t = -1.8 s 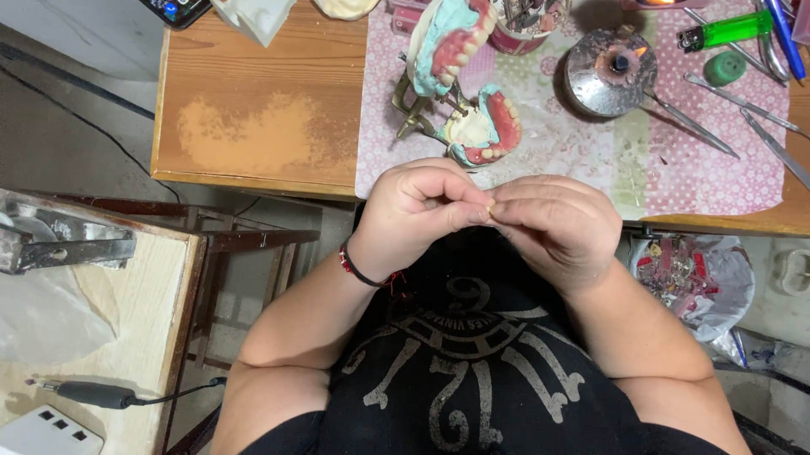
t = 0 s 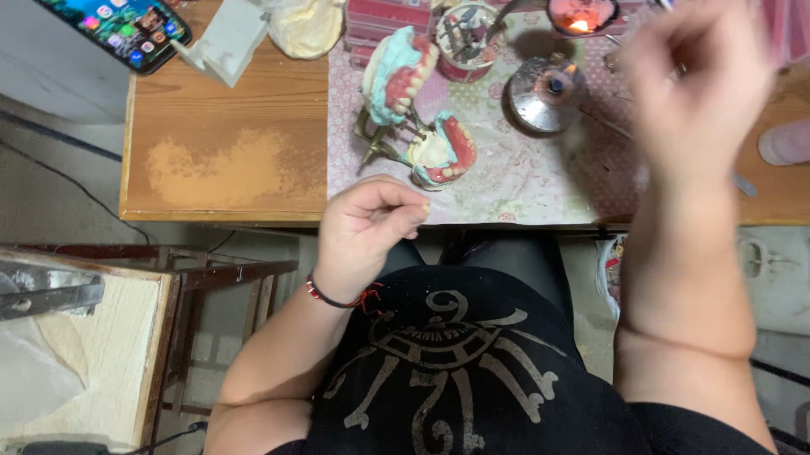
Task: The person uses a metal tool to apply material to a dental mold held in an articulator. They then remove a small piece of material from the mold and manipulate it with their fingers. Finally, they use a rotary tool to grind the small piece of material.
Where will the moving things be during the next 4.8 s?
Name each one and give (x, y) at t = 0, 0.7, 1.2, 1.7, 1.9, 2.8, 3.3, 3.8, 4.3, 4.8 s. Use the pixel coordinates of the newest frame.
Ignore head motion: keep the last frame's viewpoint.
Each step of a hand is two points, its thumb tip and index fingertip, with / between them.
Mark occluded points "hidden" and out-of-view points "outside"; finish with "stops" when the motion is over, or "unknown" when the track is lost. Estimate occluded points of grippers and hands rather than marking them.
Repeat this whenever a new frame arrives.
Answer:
brass articulator with dental molds: (411, 111) (411, 111) (409, 112) (410, 114) (412, 113) (413, 113) (412, 112) (413, 115) (427, 134) (466, 173)
small ivory denture tooth: (425, 206) (443, 173) (428, 172) (426, 172) (428, 172) (429, 171) (428, 170) hidden hidden hidden
left hand: (425, 212)/(424, 205) (406, 203)/(400, 198) (408, 146)/(370, 52) (412, 139)/(379, 53) (413, 136)/(380, 52) (415, 134)/(381, 51) (415, 134)/(380, 51) (415, 104)/(388, 41) (426, 90)/(393, 43) (446, 117)/(458, 114)
right hand: (592, 81)/(599, 94) (450, 185)/(455, 173) (430, 181)/(434, 179) (429, 180)/(434, 179) (430, 182)/(434, 176) (425, 178)/(440, 177) (427, 180)/(435, 177) (446, 188)/(469, 133) (445, 221)/(497, 107) (480, 242)/(509, 108)

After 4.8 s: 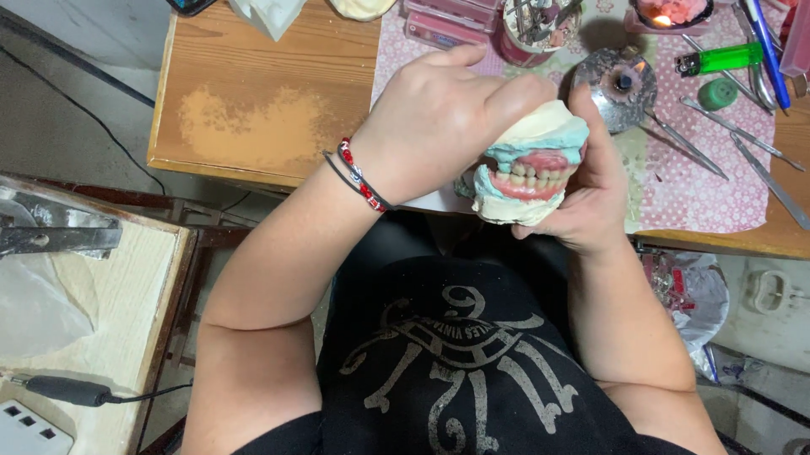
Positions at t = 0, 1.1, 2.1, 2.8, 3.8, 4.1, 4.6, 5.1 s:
brass articulator with dental molds: (521, 162) (525, 168) (518, 158) (477, 100) (467, 97) stops
left hand: (519, 97)/(538, 95) (532, 114)/(547, 105) (527, 110)/(544, 90) (487, 55)/(452, 15) (470, 172)/(475, 153) (470, 170)/(475, 152) (462, 173)/(476, 152) (462, 174)/(476, 156)
right hand: (525, 237)/(582, 97) (528, 243)/(573, 112) (521, 226)/(569, 101) (482, 186)/(554, 66) (485, 184)/(543, 77) (485, 184)/(542, 78) stops

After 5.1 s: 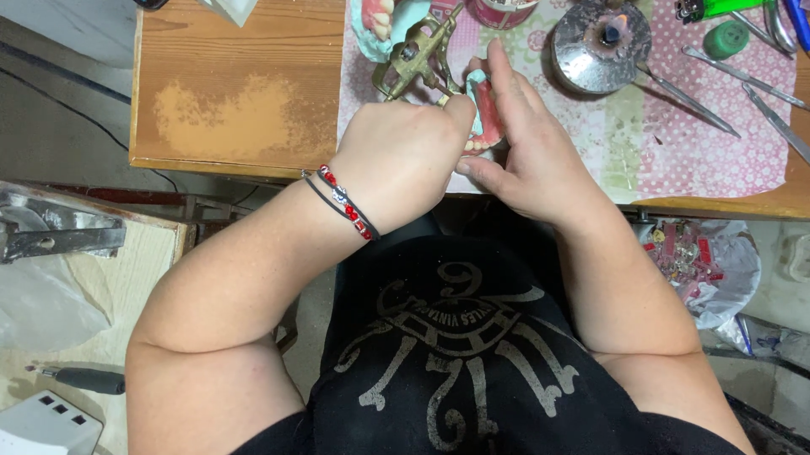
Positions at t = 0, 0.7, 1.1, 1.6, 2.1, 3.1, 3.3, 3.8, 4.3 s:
brass articulator with dental molds: (433, 67) (430, 68) (429, 62) (424, 61) (374, 47) (365, 45) stops
small ivory denture tooth: hidden (458, 144) (449, 137) (422, 130) (336, 87) (502, 124) (525, 126) (600, 140) (633, 133)
left hand: (432, 152)/(444, 132) (450, 146)/(455, 140) (448, 139)/(443, 138) (424, 132)/(413, 124) (345, 94)/(330, 84) (503, 130)/(507, 109) (529, 129)/(528, 119) (598, 141)/(605, 129) (627, 142)/(631, 118)
right hand: (453, 163)/(497, 44) (456, 157)/(502, 39) (459, 146)/(510, 35) (459, 151)/(504, 42) (420, 102)/outside (507, 119)/(500, 141) (531, 121)/(521, 142) (609, 133)/(591, 150) (650, 123)/(624, 143)

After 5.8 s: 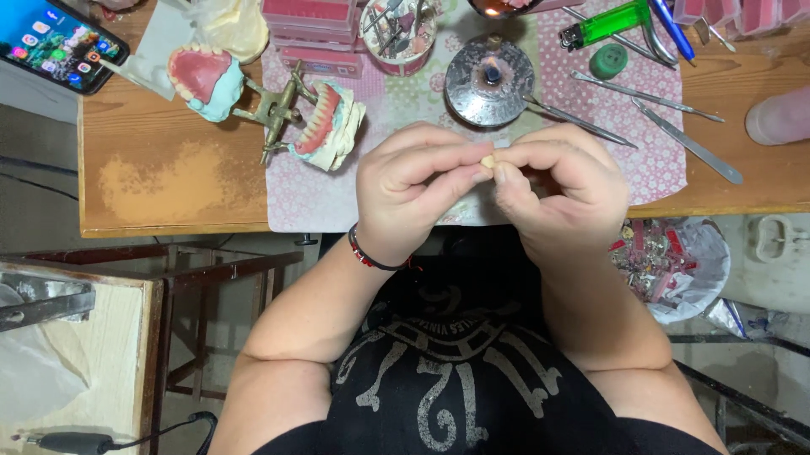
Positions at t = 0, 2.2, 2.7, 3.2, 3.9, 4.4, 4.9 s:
small ivory denture tooth: (489, 162) (425, 201) (370, 226) hidden hidden (201, 327) (195, 372)
black rotary tool with purple bit: (63, 441) (63, 441) (63, 441) (63, 441) (184, 280) (135, 345) (165, 380)
left hand: (486, 165)/(486, 151) (426, 202)/(425, 192) (373, 225)/(373, 219) (248, 254)/(257, 260) (247, 293)/(247, 278) (203, 329)/(202, 324) (197, 370)/(189, 366)

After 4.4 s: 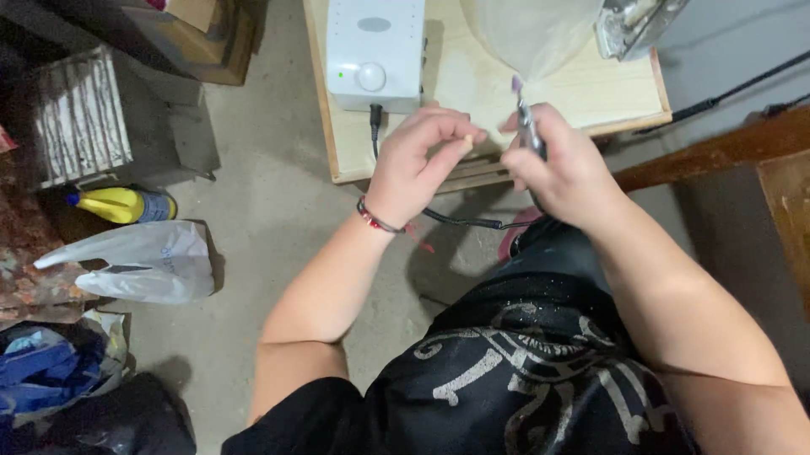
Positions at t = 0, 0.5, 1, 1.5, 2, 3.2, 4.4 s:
small ivory denture tooth: (470, 139) (485, 194) (484, 199) (483, 198) (456, 169) (441, 160) (479, 206)
black rotary tool with purple bit: (530, 131) (555, 204) (553, 209) (553, 213) (550, 185) (548, 201) (554, 218)
left hand: (471, 142)/(473, 137) (488, 194)/(488, 183) (486, 199)/(485, 188) (485, 199)/(484, 193) (458, 174)/(456, 169) (446, 161)/(446, 154) (485, 209)/(483, 199)
right hand: (507, 154)/(508, 133) (483, 204)/(521, 208) (481, 202)/(515, 205) (486, 204)/(514, 208) (508, 178)/(539, 196) (490, 198)/(525, 212) (482, 211)/(512, 212)

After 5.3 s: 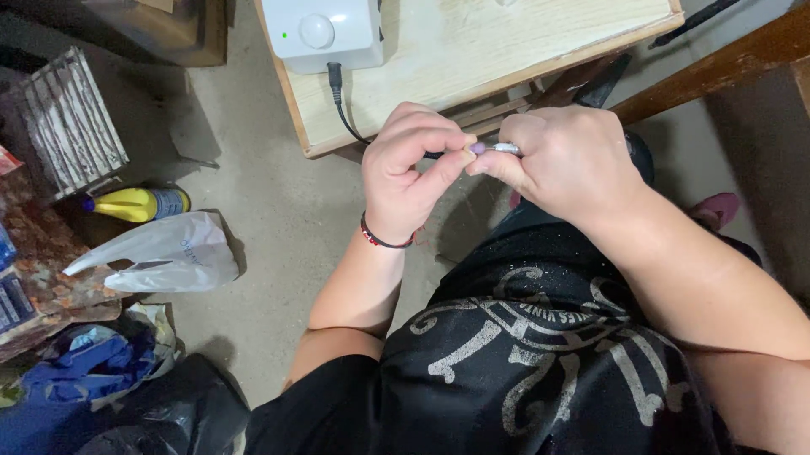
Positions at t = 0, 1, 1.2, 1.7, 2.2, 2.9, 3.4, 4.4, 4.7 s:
right hand: (476, 155)/(519, 154) (473, 157)/(521, 153) (476, 153)/(517, 155) (477, 147)/(514, 151) (479, 149)/(504, 151) (478, 146)/(499, 169) (479, 144)/(504, 159) (484, 149)/(526, 146) (483, 145)/(522, 143)

